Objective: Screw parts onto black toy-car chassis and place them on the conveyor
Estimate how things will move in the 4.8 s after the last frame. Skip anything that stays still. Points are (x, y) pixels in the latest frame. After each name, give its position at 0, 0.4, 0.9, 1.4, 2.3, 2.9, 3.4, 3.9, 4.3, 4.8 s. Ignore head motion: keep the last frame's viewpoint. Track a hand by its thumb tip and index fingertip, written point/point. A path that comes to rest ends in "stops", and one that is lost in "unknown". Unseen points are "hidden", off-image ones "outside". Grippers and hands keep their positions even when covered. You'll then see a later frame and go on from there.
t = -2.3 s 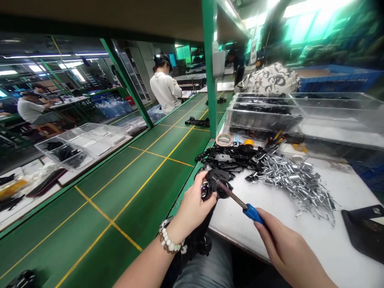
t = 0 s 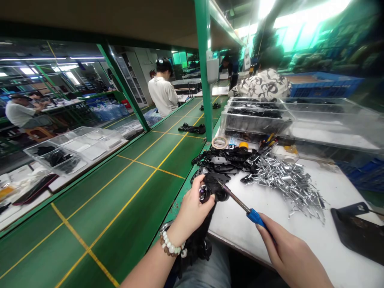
blue-handled soldering iron: (253, 215) (255, 213) (257, 211) (259, 211) (267, 213) (265, 190) (265, 191) (260, 210) (256, 224) (258, 225)
black toy-car chassis: (203, 216) (203, 216) (203, 216) (204, 215) (201, 211) (221, 230) (222, 230) (215, 223) (206, 215) (208, 208)
left hand: (212, 195)/(208, 177) (212, 196)/(207, 177) (212, 197)/(209, 178) (213, 196)/(210, 177) (209, 195)/(206, 175) (232, 216)/(229, 193) (234, 217)/(231, 194) (225, 199)/(219, 181) (215, 195)/(211, 176) (217, 199)/(215, 178)
right hand: (260, 231)/(256, 217) (266, 229)/(262, 215) (266, 227)/(262, 213) (271, 227)/(268, 213) (278, 229)/(275, 214) (252, 196)/(245, 194) (248, 195)/(246, 201) unknown

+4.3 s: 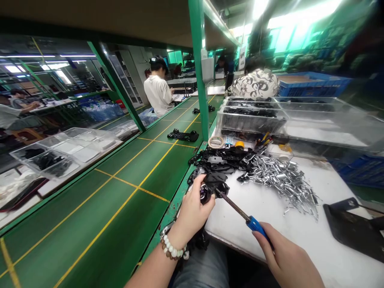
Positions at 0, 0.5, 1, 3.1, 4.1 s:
blue-handled soldering iron: (253, 223) (254, 224) (251, 231) (332, 212) (253, 236)
black toy-car chassis: (203, 216) (205, 209) (202, 215) (248, 206) (214, 174)
left hand: (212, 195)/(207, 176) (213, 199)/(211, 178) (207, 191)/(199, 175) (223, 187)/(210, 173) (215, 182)/(199, 173)
right hand: (256, 235)/(257, 232) (258, 238)/(259, 237) (255, 246)/(257, 233) (296, 209)/(305, 207) (255, 249)/(251, 243)

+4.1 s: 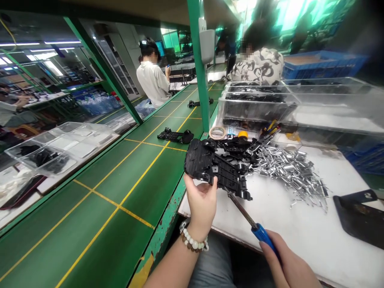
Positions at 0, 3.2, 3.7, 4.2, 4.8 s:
blue-handled soldering iron: (259, 232) hidden hidden (265, 177) (231, 168)
black toy-car chassis: (217, 170) (75, 216) stops
black toy-car chassis: (175, 136) (165, 149) (158, 164) (150, 173) (138, 189)
left hand: (217, 178)/(199, 168) (178, 157)/(175, 159) (160, 165)/(155, 164) unknown

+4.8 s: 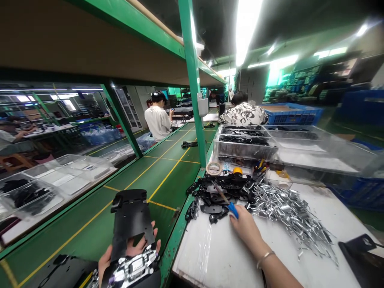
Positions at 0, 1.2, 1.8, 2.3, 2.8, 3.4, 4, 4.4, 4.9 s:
blue-handled soldering iron: (232, 208) (295, 198) (294, 195) (264, 248) (262, 222) (266, 236) (256, 249) (260, 254) (262, 266)
black toy-car chassis: (132, 236) outside (124, 266) (150, 256) (154, 246) (156, 247) (138, 241) (186, 224) (208, 241)
thin chrome part: hidden hidden hidden hidden (245, 234) (244, 237) (234, 238) (226, 239) (225, 253)
right hand: (231, 213)/(231, 211) (274, 201)/(272, 192) (280, 196)/(281, 199) (260, 256)/(259, 254) (258, 227)/(263, 230) (268, 244)/(262, 241) (259, 254)/(255, 256) (243, 267)/(235, 249) (242, 283)/(233, 263)

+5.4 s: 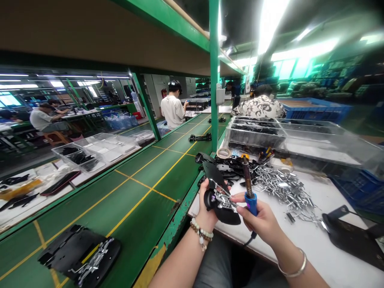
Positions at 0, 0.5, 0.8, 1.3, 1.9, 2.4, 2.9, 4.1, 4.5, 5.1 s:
blue-handled soldering iron: (251, 201) (250, 204) (245, 205) (239, 201) (220, 188) (227, 179) (223, 165) (243, 181) (241, 186) (238, 186)
black toy-car chassis: (217, 189) (218, 189) (216, 185) (212, 185) (195, 181) (178, 176) (186, 173) (208, 178) stops
left hand: (210, 178)/(223, 181) (211, 179)/(220, 185) (212, 180)/(218, 185) (206, 179)/(216, 183) (189, 175)/(197, 176) (168, 172)/(178, 167) (179, 169)/(188, 166) (199, 173)/(208, 174) (200, 173)/(209, 173) (202, 174)/(211, 174)
right hand: (238, 207)/(232, 202) (237, 209)/(232, 205) (234, 210)/(229, 206) (229, 205)/(225, 203) (213, 194)/(208, 192) (222, 180)/(223, 181) (209, 172)/(210, 173) (226, 189)/(225, 187) stops

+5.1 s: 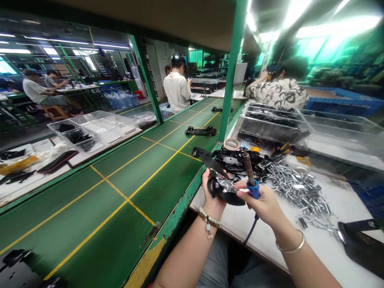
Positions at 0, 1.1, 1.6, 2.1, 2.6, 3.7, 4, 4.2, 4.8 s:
blue-handled soldering iron: (254, 188) (253, 189) (275, 173) (231, 177) (246, 185) (242, 184) (240, 185) (240, 185) (266, 176)
black toy-car chassis: (218, 175) (217, 173) (210, 168) (170, 175) (165, 175) (208, 172) (207, 173) (208, 174) (219, 168)
small black plastic plate: hidden hidden hidden hidden (242, 196) (220, 185) (219, 185) (222, 186) hidden
left hand: (209, 169)/(220, 170) (209, 167)/(220, 169) (199, 163)/(212, 160) (157, 172)/(171, 162) (152, 173)/(166, 163) (201, 165)/(215, 171) (201, 165)/(212, 169) (200, 164)/(212, 171) (212, 166)/(221, 168)
right hand: (238, 192)/(235, 190) (238, 192)/(232, 191) (255, 174)/(255, 171) (227, 180)/(227, 177) (241, 188)/(243, 188) (230, 195)/(228, 190) (230, 195)/(227, 191) (229, 197)/(224, 187) (249, 180)/(249, 174)

